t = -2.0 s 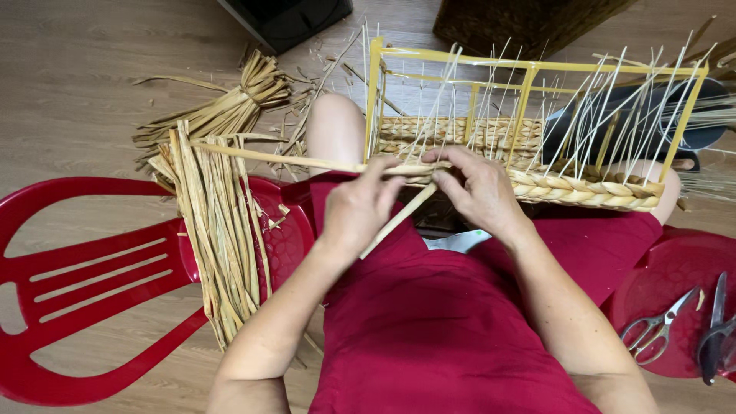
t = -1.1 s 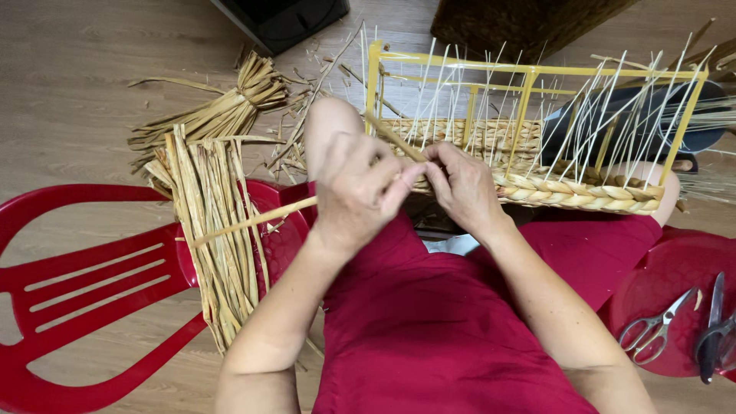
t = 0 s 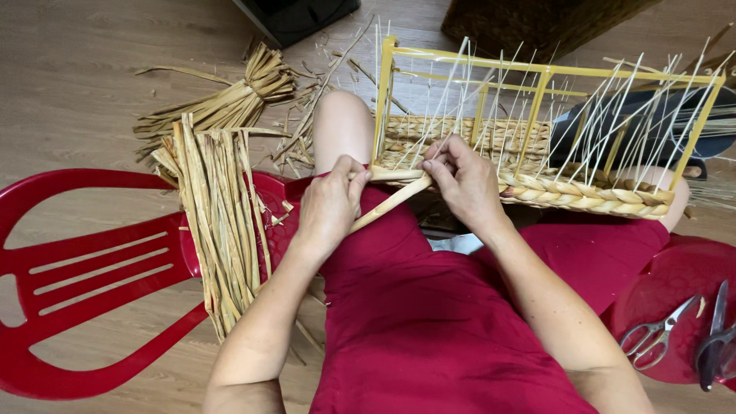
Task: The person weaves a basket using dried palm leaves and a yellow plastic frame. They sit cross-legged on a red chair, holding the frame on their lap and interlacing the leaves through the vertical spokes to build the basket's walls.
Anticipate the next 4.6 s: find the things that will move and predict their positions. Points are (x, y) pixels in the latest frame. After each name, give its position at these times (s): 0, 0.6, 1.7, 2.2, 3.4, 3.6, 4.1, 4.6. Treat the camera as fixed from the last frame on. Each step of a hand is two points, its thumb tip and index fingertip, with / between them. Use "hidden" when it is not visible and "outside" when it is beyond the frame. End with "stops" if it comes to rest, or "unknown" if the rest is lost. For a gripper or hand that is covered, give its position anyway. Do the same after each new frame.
dried palm leaf strand: (385, 205) (277, 170) (402, 77) (290, 174) (276, 202) (275, 228) (362, 199) (360, 250)
short dried palm leaf strand: (397, 175) (400, 172) hidden (390, 196) (404, 146) (402, 133) (371, 170) (373, 167)
left hand: (369, 173)/(361, 170) (386, 171)/(391, 158) (411, 161)/(418, 152) (381, 177)/(363, 154) (404, 154)/(406, 159) (384, 155)/(383, 154) (368, 169)/(358, 173) (361, 215)/(360, 212)
right hand: (426, 163)/(431, 159) (406, 184)/(409, 161) (432, 161)/(433, 149) (415, 179)/(411, 167) (412, 167)/(415, 160) (410, 157)/(412, 154) (393, 165)/(393, 154) (396, 157)/(396, 148)

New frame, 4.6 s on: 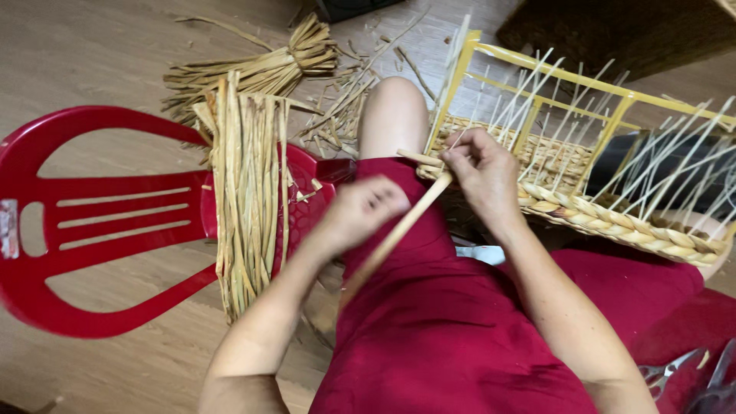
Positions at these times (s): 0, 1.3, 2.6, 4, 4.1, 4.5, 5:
dried palm leaf strand: (391, 239) hidden (357, 254) (430, 60) (447, 60) (472, 64) (438, 96)
long wide dried palm leaf strand: hidden (313, 186) (311, 166) (312, 144) (301, 200) (374, 194) (370, 201)
left hand: (398, 204)/(396, 201) (444, 174)/(451, 155) (425, 202)/(439, 149) (432, 163)/(424, 143) (425, 173)/(415, 161) (423, 133)/(430, 129) (397, 131)/(401, 125)
right hand: (446, 152)/(448, 143) (489, 164)/(480, 153) (448, 135)/(455, 135) (446, 149)/(458, 129) (447, 149)/(465, 127) (441, 141)/(446, 135) (439, 147)/(440, 131)

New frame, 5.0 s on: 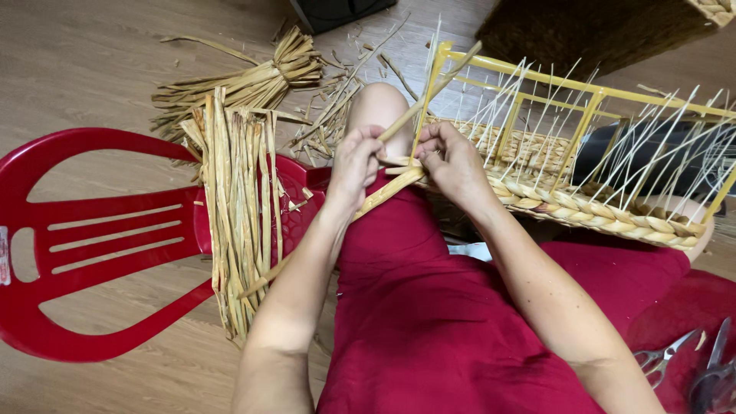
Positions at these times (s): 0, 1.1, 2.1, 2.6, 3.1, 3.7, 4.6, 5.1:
yellow-framed woven basket: (570, 156) (562, 153) (514, 101) (567, 147) (578, 148) (559, 143) (559, 142) (576, 141)
dried palm leaf strand: (420, 103) (320, 147) (413, 99) (490, 213) (542, 224) (611, 238) (596, 248) (730, 171)
long wide dried palm leaf strand: (359, 210) (399, 176) (445, 132) (496, 243) (622, 236) (470, 91) (456, 173) (468, 238)
left hand: (382, 140)/(386, 133) (398, 192)/(401, 158) (337, 69)/(339, 49) (460, 143)/(459, 113) (623, 266)/(643, 216) (709, 275)/(684, 250) (624, 244)/(628, 195) (591, 280)/(619, 231)
right hand: (424, 154)/(424, 138) (427, 159)/(416, 140) (585, 193)/(607, 168) (659, 225)/(696, 187) (645, 238)/(669, 216) (640, 229)/(649, 216) (631, 224)/(628, 204) (655, 213)/(662, 193)

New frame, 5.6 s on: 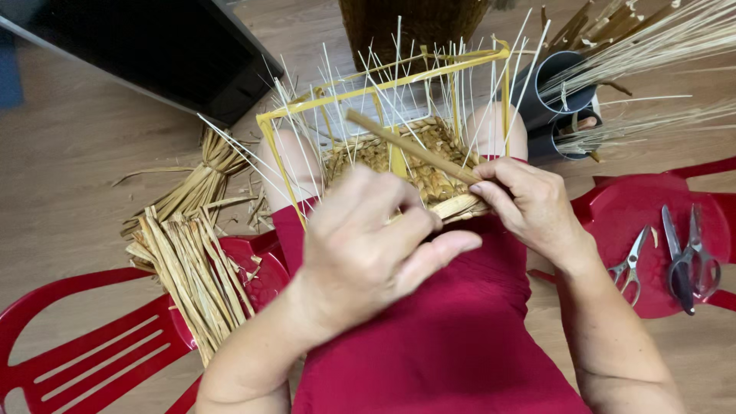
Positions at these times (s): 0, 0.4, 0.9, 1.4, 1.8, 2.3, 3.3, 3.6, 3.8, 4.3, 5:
yellow-framed woven basket: (393, 147) (389, 146) (384, 139) (383, 131) (392, 147) (403, 138) (399, 143) stops
dried palm leaf strand: (412, 146) (496, 110) hidden hidden hidden hidden hidden (426, 220) (439, 218) (429, 203) (418, 208)
long wide dried palm leaf strand: (451, 208) (442, 217) (435, 225) (440, 216) (454, 220) (283, 242) (233, 174) (296, 248) (289, 277) (278, 274) (295, 276)
left hand: (470, 243)/(424, 224) (488, 198)/(488, 193) (418, 199)/(414, 189) (408, 198)/(400, 188) (463, 249)/(448, 203) (420, 216)/(419, 205) (442, 221)/(444, 175) (403, 219)/(401, 191) (427, 241)/(414, 214) (412, 216)/(409, 207) (453, 217)/(456, 206)
right hand: (475, 185)/(477, 175) (489, 177)/(483, 169) (454, 182)/(461, 173) (467, 174)/(475, 172) (478, 178)/(481, 173) (467, 208)/(466, 182) (460, 190)/(451, 179) (458, 194)/(457, 182) (458, 186)/(463, 177) (437, 210)/(435, 192) (447, 194)/(443, 184)

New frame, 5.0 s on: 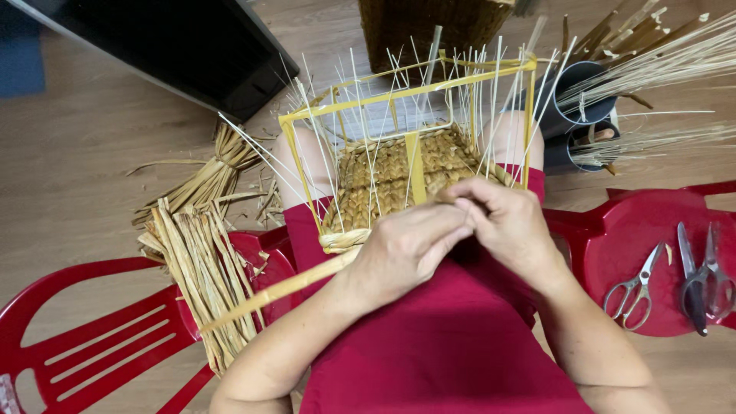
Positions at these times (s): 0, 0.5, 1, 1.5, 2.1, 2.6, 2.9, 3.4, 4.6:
dried palm leaf strand: (430, 218) (421, 221) hidden hidden (404, 237) (397, 241) (391, 240) (385, 211) (383, 224)
long wide dried palm leaf strand: (301, 281) (418, 245) (260, 246) (388, 99) (482, 83) (405, 169) (253, 274) (216, 276) (383, 240)
left hand: (466, 231)/(469, 219) (399, 248)/(399, 221) (364, 233)/(381, 210) (417, 213)/(410, 206) (421, 186)/(408, 157) (347, 217)/(356, 208) (294, 243)/(314, 235) (309, 261)/(330, 255) (365, 238)/(359, 228)
right hand: (458, 204)/(455, 194) (454, 203)/(454, 193) (428, 236)/(428, 211) (442, 204)/(452, 183) (433, 208)/(433, 195) (439, 197)/(440, 157) (436, 203)/(429, 182) (413, 219)/(409, 204) (413, 203)/(414, 189)

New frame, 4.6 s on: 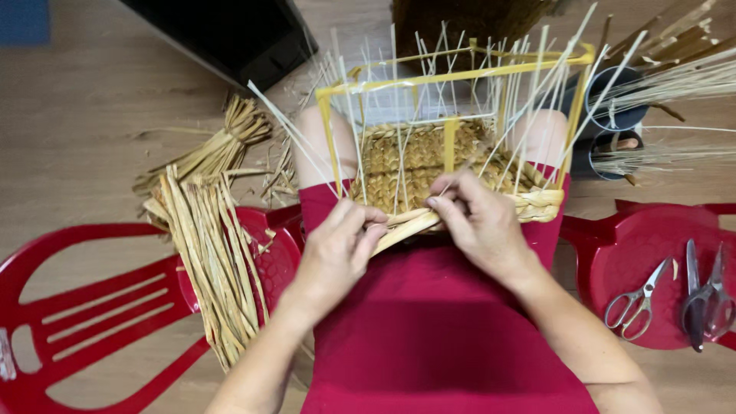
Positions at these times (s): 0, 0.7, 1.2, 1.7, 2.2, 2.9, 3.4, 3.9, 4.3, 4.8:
yellow-framed woven basket: (451, 138) (428, 157) (427, 154) (443, 145) (450, 141) (446, 147) (442, 144) (444, 144) (449, 142) (443, 146)
long wide dried palm leaf strand: (400, 232) (355, 276) (352, 276) hidden hidden (358, 313) (409, 224) (345, 238) (387, 112) (280, 238)
thin dried palm leaf strand: hidden hidden (205, 197) (244, 271) (306, 230) (311, 240) (282, 252) (347, 239) (394, 231) (398, 239)
left hand: (384, 228)/(379, 218) (231, 216)/(233, 215) (213, 206)/(219, 202) (359, 288)/(362, 241) (419, 219)/(420, 208) (430, 218)/(419, 210) (390, 239)/(401, 206) (397, 212)/(393, 229) (401, 177)/(411, 183) (372, 217)/(370, 216)
right hand: (434, 197)/(437, 184) (497, 196)/(492, 178) (483, 197)/(476, 189) (459, 246)/(464, 230) (451, 204)/(449, 188) (443, 235)/(447, 226) (445, 191)/(445, 184) (420, 206)/(419, 197) (434, 195)/(432, 187) (414, 204)/(416, 199)

